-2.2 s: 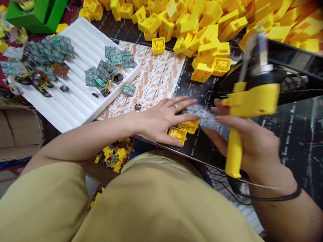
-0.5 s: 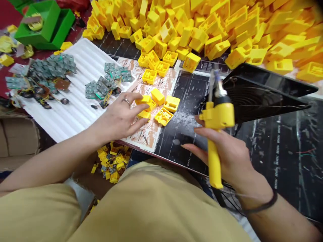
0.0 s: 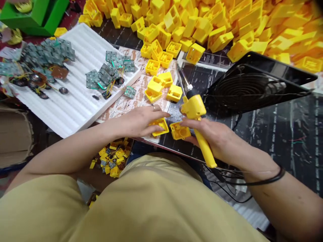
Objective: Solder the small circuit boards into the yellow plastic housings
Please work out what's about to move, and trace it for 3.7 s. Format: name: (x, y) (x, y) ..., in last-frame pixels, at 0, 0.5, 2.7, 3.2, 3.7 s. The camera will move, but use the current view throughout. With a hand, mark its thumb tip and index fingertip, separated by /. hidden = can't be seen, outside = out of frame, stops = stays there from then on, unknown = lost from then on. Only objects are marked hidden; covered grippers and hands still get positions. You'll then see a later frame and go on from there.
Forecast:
yellow soldering gun: (194, 113) (197, 115) hidden (207, 156) (220, 157)
yellow plastic housing: (160, 127) (153, 118) (175, 129) stops
yellow plastic housing: (180, 130) (179, 129) (192, 137) stops
left hand: (160, 123)/(166, 113) (158, 125)/(161, 110) (165, 127)/(164, 130) stops
right hand: (187, 134)/(178, 123) (176, 137)/(182, 123) unknown

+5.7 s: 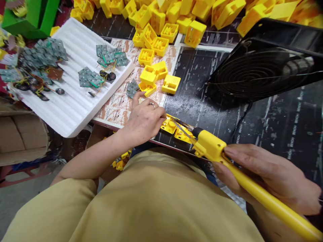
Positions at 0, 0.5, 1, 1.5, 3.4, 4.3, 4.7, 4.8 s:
yellow soldering gun: (212, 147) (199, 147) (223, 142) (202, 144) (208, 146) (212, 145) (217, 141) (219, 140)
right hand: (214, 159)/(218, 154) (200, 169)/(210, 159) (219, 160)/(236, 141) (206, 155)/(204, 145) (216, 161)/(223, 166) (208, 155)/(215, 162) (219, 151)/(236, 132) (221, 151)/(238, 136)

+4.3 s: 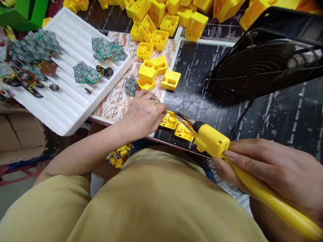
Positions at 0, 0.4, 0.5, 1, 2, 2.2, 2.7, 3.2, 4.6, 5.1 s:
yellow soldering gun: (213, 142) (218, 138) (220, 137) (205, 142) (208, 145) (218, 139) (249, 121) (214, 99) (226, 114) (250, 142)
yellow plastic housing: (169, 120) (169, 120) (169, 120) (169, 120) (169, 120) (169, 120) (169, 120) (162, 133) stops
yellow plastic housing: (184, 130) (184, 130) (184, 130) (184, 130) (184, 130) (184, 130) (184, 130) (179, 116) (173, 118) (173, 118)
left hand: (163, 111)/(159, 114) (161, 113)/(158, 114) (161, 113)/(159, 115) (162, 113)/(160, 114) (163, 112)/(160, 114) (163, 112)/(160, 114) (167, 129)/(170, 114) (124, 93)/(131, 92) (164, 113)/(164, 115) (160, 113)/(159, 116)
right hand: (209, 152)/(216, 160) (220, 148)/(237, 129) (221, 148)/(240, 133) (206, 152)/(211, 155) (213, 161)/(213, 160) unknown

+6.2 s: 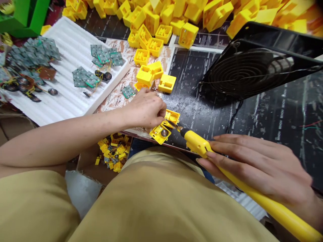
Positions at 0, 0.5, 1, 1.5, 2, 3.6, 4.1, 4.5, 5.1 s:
yellow soldering gun: (199, 145) (211, 142) (229, 139) (220, 138) (211, 139) (231, 118) (235, 110) (207, 83) (184, 77)
yellow plastic housing: (167, 83) (167, 83) (167, 83) (167, 83) (167, 83) (170, 84) (176, 105) (175, 105) (172, 103)
brown-backed circuit board with speaker: (128, 91) (128, 91) (128, 91) (128, 91) (128, 91) (128, 91) (128, 91) (155, 89) (160, 89)
left hand: (160, 116)/(158, 119) (160, 116)/(158, 118) (150, 107)/(153, 108) (160, 114)/(160, 116) (163, 113)/(161, 115) (164, 91)/(170, 83) (181, 88)/(175, 92) (143, 86)/(141, 92) (148, 97)/(150, 98)
right hand: (199, 155)/(209, 159) (218, 157)/(227, 160) (227, 153)/(251, 148) (219, 146)/(245, 141) (211, 153)/(225, 154) (214, 134)/(239, 112) (204, 128)/(203, 118) (175, 117)/(186, 101) (169, 107)/(170, 92)

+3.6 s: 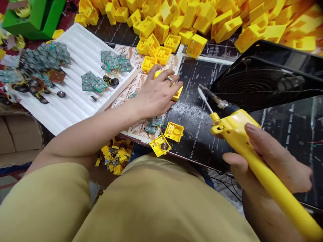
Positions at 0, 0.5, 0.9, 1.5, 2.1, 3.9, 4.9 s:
yellow soldering gun: (240, 133) (243, 125) (215, 96) (192, 88) (190, 94) (218, 137) (223, 136)
yellow plastic housing: (176, 93) (181, 113) (181, 114) (178, 112) (181, 117) stops
brown-backed circuit board with speaker: (133, 96) (133, 96) (160, 95) (165, 96) hidden (163, 123) (164, 124)
left hand: (170, 99)/(176, 91) (188, 97)/(180, 101) (150, 93)/(147, 98) (154, 104)/(156, 105) (155, 115)/(161, 100) (169, 111)/(168, 112) (170, 112)/(167, 113)
right hand: (220, 147)/(249, 129) (209, 139)/(210, 130) (181, 126)/(193, 111) (175, 116)/(177, 102) (170, 119)/(169, 114) (215, 149)/(227, 146) (228, 152)/(231, 143)

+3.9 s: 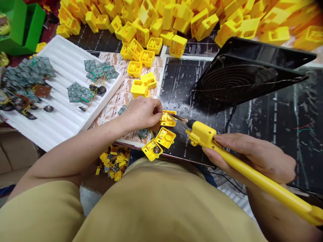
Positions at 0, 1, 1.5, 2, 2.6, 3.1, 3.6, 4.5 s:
yellow soldering gun: (204, 136) (209, 134) (242, 126) (219, 139) (212, 132) (230, 129) (250, 130) (201, 92)
yellow plastic housing: hidden hidden hidden hidden hidden hidden (141, 87) (165, 96)
left hand: (158, 113)/(158, 114) (160, 114)/(157, 115) (160, 119)/(160, 121) (162, 120)/(161, 123) (163, 119)/(161, 120) (163, 118)/(160, 119) (170, 115)/(168, 110) (161, 86)/(168, 95)
right hand: (204, 148)/(212, 144) (215, 150)/(217, 141) outside/(249, 109) (226, 158)/(226, 150) (220, 142)/(225, 142) (270, 142)/(267, 122) (223, 155)/(235, 140) (180, 122)/(181, 112)

